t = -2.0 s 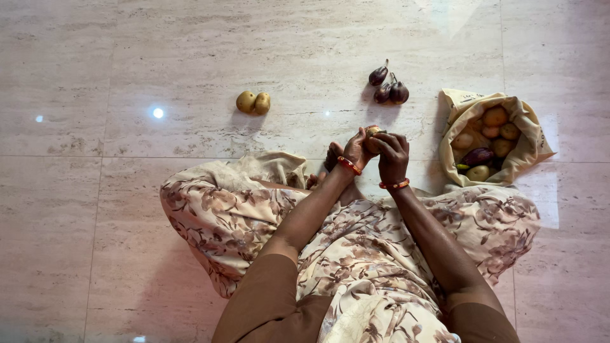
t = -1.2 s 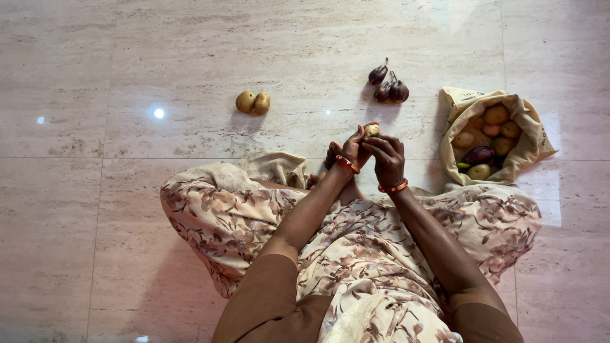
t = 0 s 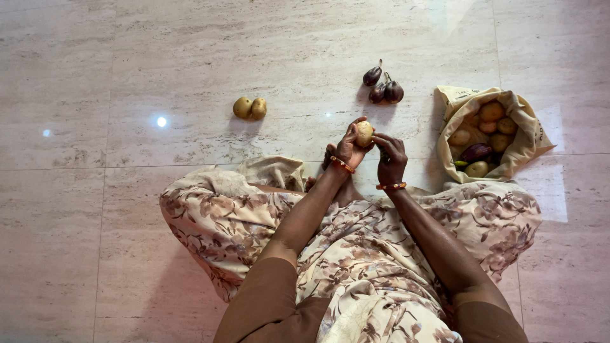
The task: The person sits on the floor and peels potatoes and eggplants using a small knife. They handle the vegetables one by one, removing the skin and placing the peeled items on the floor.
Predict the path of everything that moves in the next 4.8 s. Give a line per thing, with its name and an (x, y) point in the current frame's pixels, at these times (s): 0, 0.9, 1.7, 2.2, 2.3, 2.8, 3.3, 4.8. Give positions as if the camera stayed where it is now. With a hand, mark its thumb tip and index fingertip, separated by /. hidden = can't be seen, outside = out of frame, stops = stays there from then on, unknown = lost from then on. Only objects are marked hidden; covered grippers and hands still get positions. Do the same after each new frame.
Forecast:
pale yellow potato: (363, 133) (366, 130) (369, 136) (371, 137) (371, 138) (372, 133) (366, 132) (369, 123)
small green scrubbing tool: hidden (370, 136) (387, 145) (388, 146) (389, 146) (387, 145) (385, 144) hidden
left hand: (351, 124)/(363, 117) (355, 126)/(368, 123) (357, 126)/(372, 122) (357, 127)/(374, 122) (359, 127)/(375, 123) (356, 128)/(371, 123) (363, 130)/(367, 122) (361, 124)/(366, 114)

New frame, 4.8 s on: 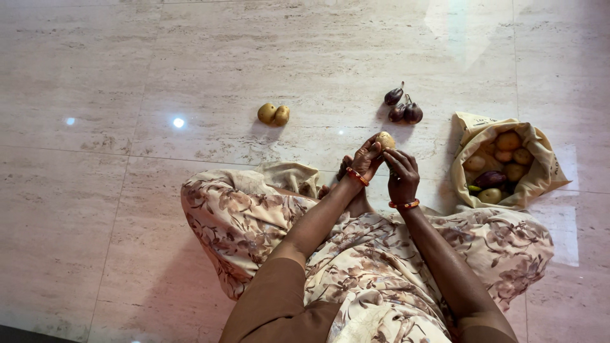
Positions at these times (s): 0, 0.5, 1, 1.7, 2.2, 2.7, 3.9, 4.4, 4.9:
pale yellow potato: (385, 142) (386, 145) (390, 147) (388, 147) (387, 153) (384, 150) (390, 148) (388, 154) (391, 160)
small green scrubbing tool: hidden (401, 165) (405, 157) (403, 164) (411, 154) hidden (406, 163) (409, 165) (404, 166)
left hand: (377, 143)/(382, 133) (383, 147)/(384, 136) (386, 148)/(389, 138) (383, 148)/(386, 136) (391, 156)/(390, 143) (375, 142)/(386, 139) (382, 149)/(386, 137) (386, 153)/(392, 142) (370, 141)/(395, 144)
right hand: (390, 160)/(384, 151) (397, 158)/(398, 148) (403, 157)/(402, 146) (399, 158)/(399, 148) (411, 154)/(412, 144) (391, 160)/(387, 154) (400, 160)/(402, 153) (402, 155)/(400, 147) (402, 161)/(396, 148)

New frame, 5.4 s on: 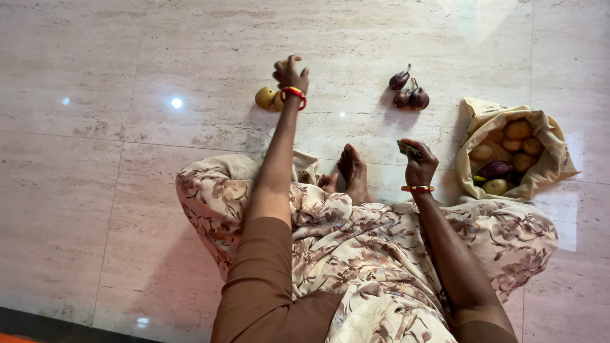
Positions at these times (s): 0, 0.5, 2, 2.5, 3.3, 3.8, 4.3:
pale yellow potato: (289, 69) (263, 82) (325, 89) (341, 89) stops
oblong yellow potato: (278, 101) (282, 97) (343, 103) (352, 106) stops
small green scrubbing tool: (408, 150) (405, 150) (408, 143) (532, 151) hidden hidden hidden
left hand: (307, 71)/(300, 58) (289, 111)/(274, 92) (347, 108)/(326, 79) (355, 93)/(336, 80) (387, 152)/(370, 131) (342, 118)/(331, 104) (401, 220)/(386, 210)
right hand: (408, 149)/(405, 140) (403, 148)/(403, 140) (407, 142)/(405, 133) (531, 151)/(532, 141) (520, 162)/(520, 148) (523, 164)/(528, 150) (510, 161)/(516, 152)

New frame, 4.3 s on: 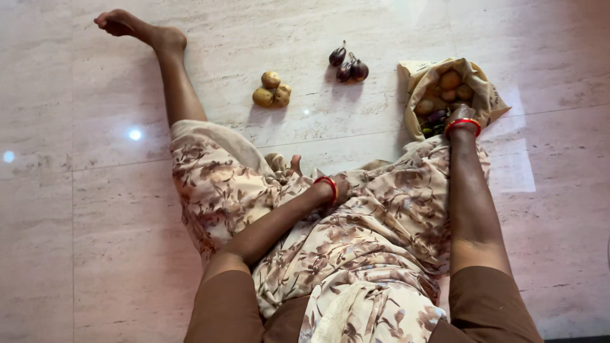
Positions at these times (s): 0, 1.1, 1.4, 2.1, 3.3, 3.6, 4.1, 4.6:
small green scrubbing tool: hidden (337, 152) (360, 140) hidden (379, 123) (358, 143) (352, 140) (367, 126)
purple eggplant with stem: (437, 117) (326, 134) (319, 138) hidden (335, 131) (331, 149) (332, 141) (330, 139)
bunch of three small eggplants: (348, 67) (348, 67) (348, 67) (351, 58) (379, 101) stops
left hand: (361, 193)/(347, 187) (316, 121)/(330, 117) (310, 120)/(327, 121) (350, 62)/(339, 40) (332, 124)/(337, 119) (334, 143)/(334, 134) (331, 140)/(334, 130) (329, 138)/(333, 128)
right hand: (446, 116)/(449, 106) (333, 146)/(341, 133) (357, 125)/(358, 126) (352, 84)/(374, 52) (385, 106)/(380, 105) (356, 134)/(361, 128) (345, 137)/(346, 132) (361, 129)/(363, 124)

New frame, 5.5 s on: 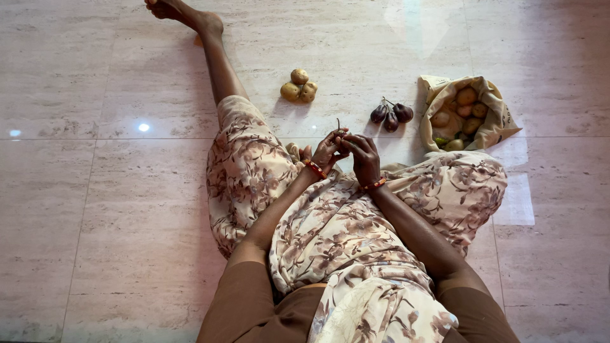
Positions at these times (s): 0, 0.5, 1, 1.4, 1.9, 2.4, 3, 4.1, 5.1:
small green scrubbing tool: hidden hidden hidden hidden (369, 131) (368, 120) (382, 95) (383, 90) (375, 92)
purple eggplant with stem: (340, 141) (341, 140) (347, 144) (339, 140) (342, 130) (353, 112) (356, 105) (361, 101) (360, 96)
left hand: (340, 138)/(346, 131) (338, 138)/(343, 133) (340, 142)/(347, 134) (339, 140)/(342, 132) (343, 122)/(343, 119) (351, 109)/(354, 102) (351, 97)/(358, 92) (352, 95)/(359, 89) (350, 92)/(356, 88)
right hand: (352, 145)/(344, 139) (355, 144)/(354, 136) (359, 143)/(358, 135) (352, 147)/(346, 138) (371, 131)/(367, 121) (364, 118)/(360, 107) (372, 94)/(377, 81) (376, 91)/(375, 79) (370, 91)/(369, 75)

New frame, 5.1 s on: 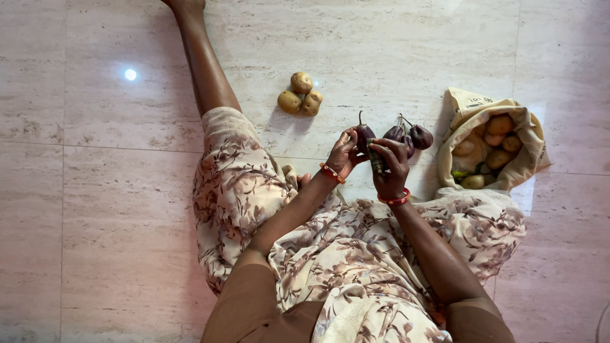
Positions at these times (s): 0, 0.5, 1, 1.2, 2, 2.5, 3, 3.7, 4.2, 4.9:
small green scrubbing tool: (376, 160) (384, 156) (387, 152) (378, 159) (373, 157) (381, 157) (386, 153) stops
right hand: (372, 155)/(373, 144) (376, 150)/(378, 143) (380, 146)/(381, 135) (374, 152)/(372, 140) (364, 158)/(360, 148) (375, 150)/(373, 139) (382, 145)/(379, 133) (378, 146)/(376, 134) (362, 155)/(356, 146) (377, 148)/(382, 141)

